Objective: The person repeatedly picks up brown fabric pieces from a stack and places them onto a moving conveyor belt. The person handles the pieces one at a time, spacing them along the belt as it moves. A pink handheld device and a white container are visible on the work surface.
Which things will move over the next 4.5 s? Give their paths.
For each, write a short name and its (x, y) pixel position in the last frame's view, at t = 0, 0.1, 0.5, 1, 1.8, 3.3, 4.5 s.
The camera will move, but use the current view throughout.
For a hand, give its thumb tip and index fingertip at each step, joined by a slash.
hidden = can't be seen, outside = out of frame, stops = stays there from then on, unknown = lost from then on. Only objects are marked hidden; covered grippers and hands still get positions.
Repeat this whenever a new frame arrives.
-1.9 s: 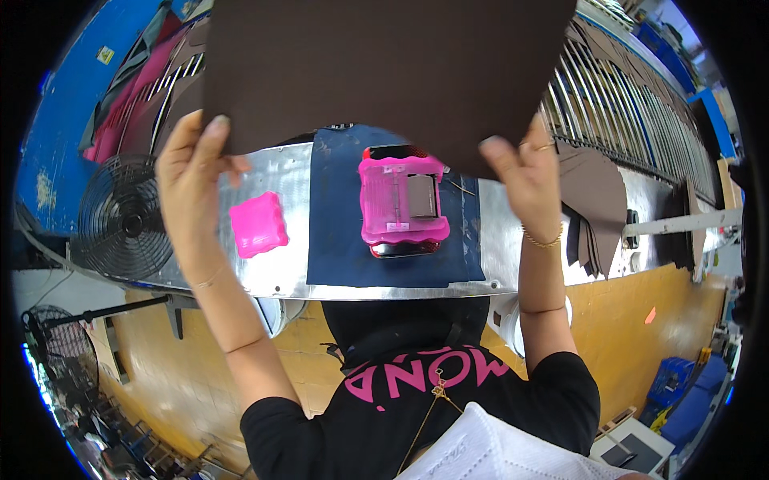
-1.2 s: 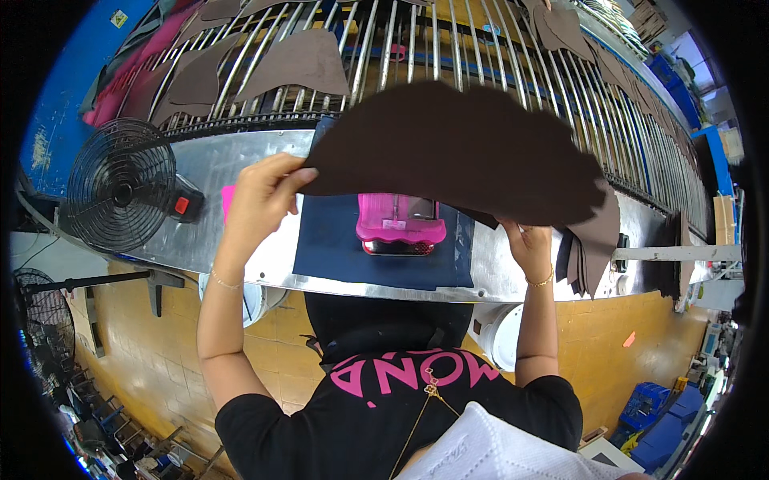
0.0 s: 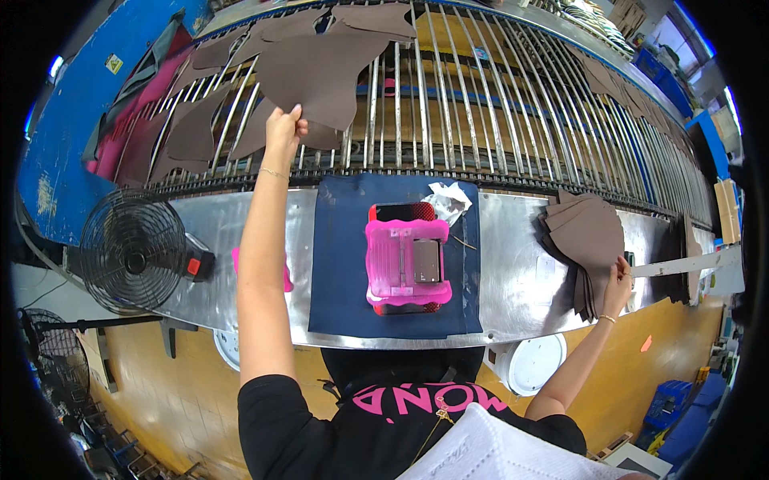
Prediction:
brown fabric piece: (315, 74) (310, 87) (314, 103) (288, 103) hidden hidden hidden
brown fabric piece: (591, 236) (591, 236) (593, 233) (654, 217) (346, 123) (432, 59) (275, 99)
left hand: (299, 105)/(298, 103) (297, 110)/(294, 111) (298, 117)/(293, 129) (361, 107)/(362, 110) (200, 193)/(202, 187) (383, 49)/(378, 39) (335, 79)/(346, 82)
right hand: (615, 265)/(619, 257) (609, 267)/(617, 261) (604, 273)/(623, 274) (655, 264)/(665, 250) (421, 237)/(428, 208) (613, 265)/(624, 261) (621, 281)/(627, 274)

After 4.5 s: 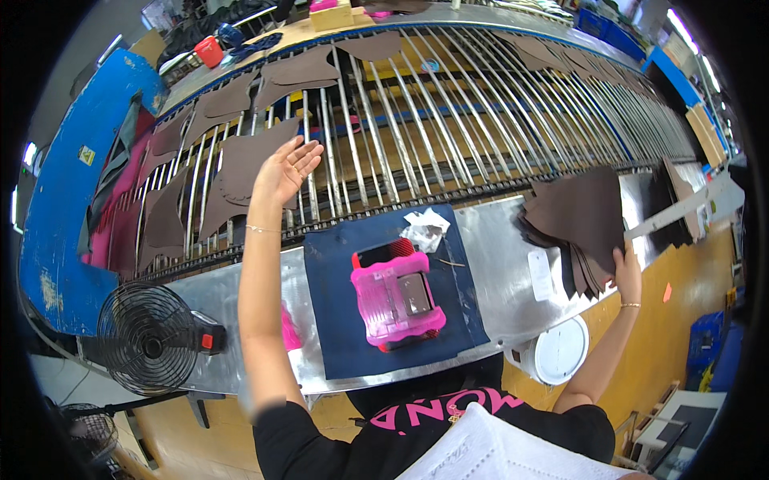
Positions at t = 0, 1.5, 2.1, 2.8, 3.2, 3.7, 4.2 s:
brown fabric piece: (585, 214) (398, 237) (585, 212) (282, 120) (207, 153) (205, 188) (200, 202)
left hand: (292, 139)/(304, 138) (285, 307)/(284, 304) (471, 217)/(461, 213) (217, 245)/(196, 240) (246, 252)/(219, 248) (251, 251)/(225, 244) (240, 256)/(217, 245)
right hand: (616, 250)/(621, 241) (471, 269)/(468, 262) (608, 241)/(609, 245) (347, 101)/(361, 83) (242, 141)/(251, 121) (225, 153)/(237, 152) (447, 163)/(450, 148)

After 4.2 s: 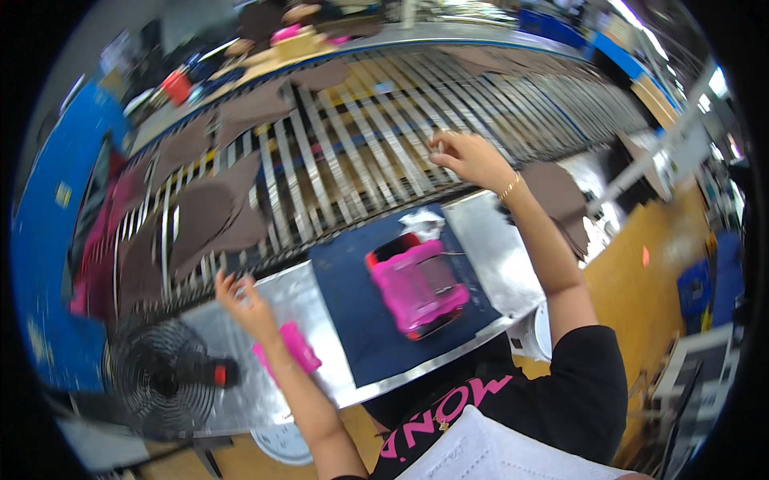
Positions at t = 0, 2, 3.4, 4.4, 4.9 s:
brown fabric piece: (555, 198) (408, 165) (541, 135) (299, 186) (334, 162)
left hand: (246, 279)/(221, 270) (295, 253)/(294, 248) (498, 177)/(477, 182) (287, 218)/(278, 208) (316, 193)/(305, 187)
right hand: (437, 162)/(437, 149) (508, 203)/(499, 186) (595, 179)/(590, 166) (574, 224)/(586, 217) (573, 225)/(588, 219)

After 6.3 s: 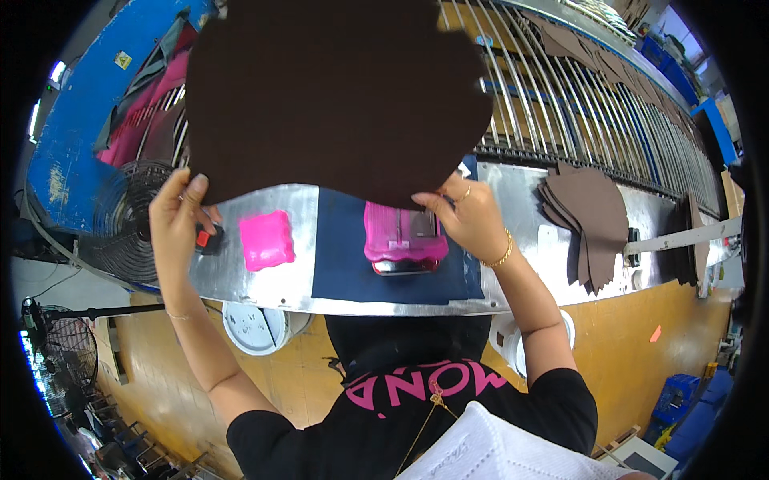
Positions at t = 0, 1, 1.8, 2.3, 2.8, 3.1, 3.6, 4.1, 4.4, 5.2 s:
brown fabric piece: (342, 102) (583, 124) (346, 95) (337, 99) stops
brown fabric piece: (594, 210) (594, 210) (594, 210) (594, 210) (594, 210) (614, 203) (592, 158) (422, 79) (352, 107) (529, 198)
left hand: (204, 178)/(210, 178) (439, 156)/(439, 144) (237, 199)/(243, 195) (259, 192)/(262, 181) (268, 178)/(274, 174) (266, 183)/(272, 178) (280, 166)/(287, 162) (285, 134)/(294, 130) (211, 167)/(218, 162) (405, 202)/(402, 195)
right hand: (419, 198)/(421, 181) (623, 219)/(626, 198) (381, 106)/(389, 101) (587, 197)/(600, 193) (599, 250)/(612, 261) (598, 249)/(609, 258) (632, 228)/(640, 213) (514, 143)/(539, 106) (421, 189)/(426, 164) (549, 248)/(552, 244)

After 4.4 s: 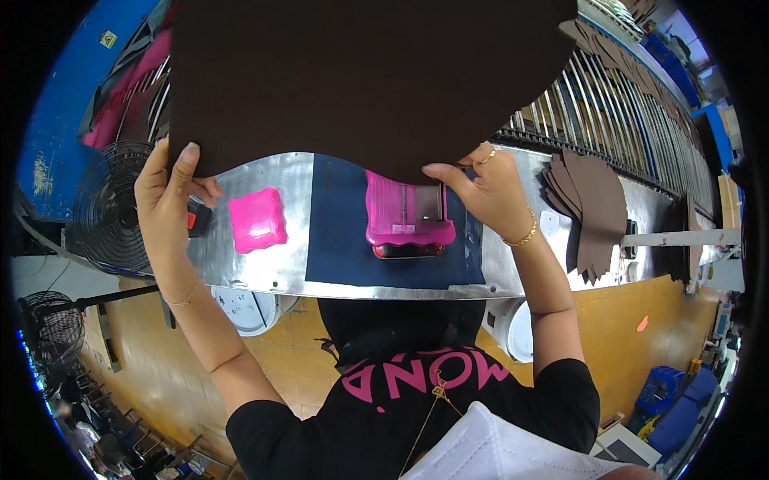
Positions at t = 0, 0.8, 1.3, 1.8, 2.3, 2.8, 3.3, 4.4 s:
brown fabric piece: (354, 78) (555, 195) (585, 84) outside (283, 51) (276, 65) stops
brown fabric piece: (597, 202) (597, 202) (597, 202) (597, 202) (597, 202) (597, 202) (597, 202) (404, 73)
left hand: (195, 146)/(204, 139) (411, 183)/(407, 175) (489, 3)/outside outside (254, 220)/(226, 202) (263, 215)/(238, 193) (300, 203)/(280, 173) (263, 128)/(273, 118)
right hand: (430, 170)/(436, 143) (551, 236)/(554, 231) (644, 156)/(636, 155) (396, 23)/(396, 17) (328, 52)/(332, 44) (473, 67)/(476, 66) (595, 234)/(610, 249) (536, 131)/(557, 76)

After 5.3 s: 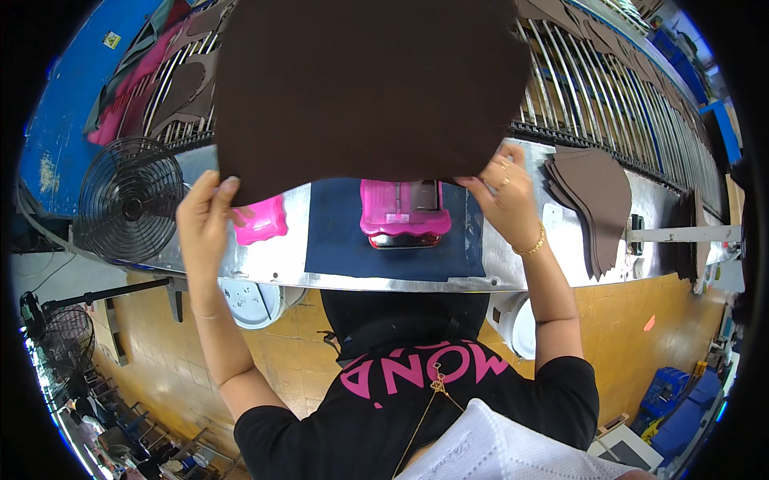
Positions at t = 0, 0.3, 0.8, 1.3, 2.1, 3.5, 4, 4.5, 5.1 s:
brown fabric piece: (367, 90) (502, 157) (654, 197) (546, 49) (284, 30) hidden (279, 45) stops
brown fabric piece: (597, 192) (597, 192) (597, 192) (597, 192) (597, 192) (383, 66) (413, 91) (581, 204) (439, 47)
left hand: (236, 179)/(236, 189) (344, 175)/(346, 167) (540, 174)/(541, 141) outside (260, 67)/(255, 65) (198, 104)/(198, 101) (251, 168)/(252, 165) (448, 173)/(444, 165) (267, 126)/(259, 122)
right hand: (461, 179)/(475, 180) (518, 214)/(520, 207) (688, 250)/(691, 236) (715, 131)/(716, 115) (626, 244)/(630, 245) (460, 156)/(464, 148) (475, 180)/(474, 172) (600, 235)/(602, 226) (499, 77)/(498, 71)

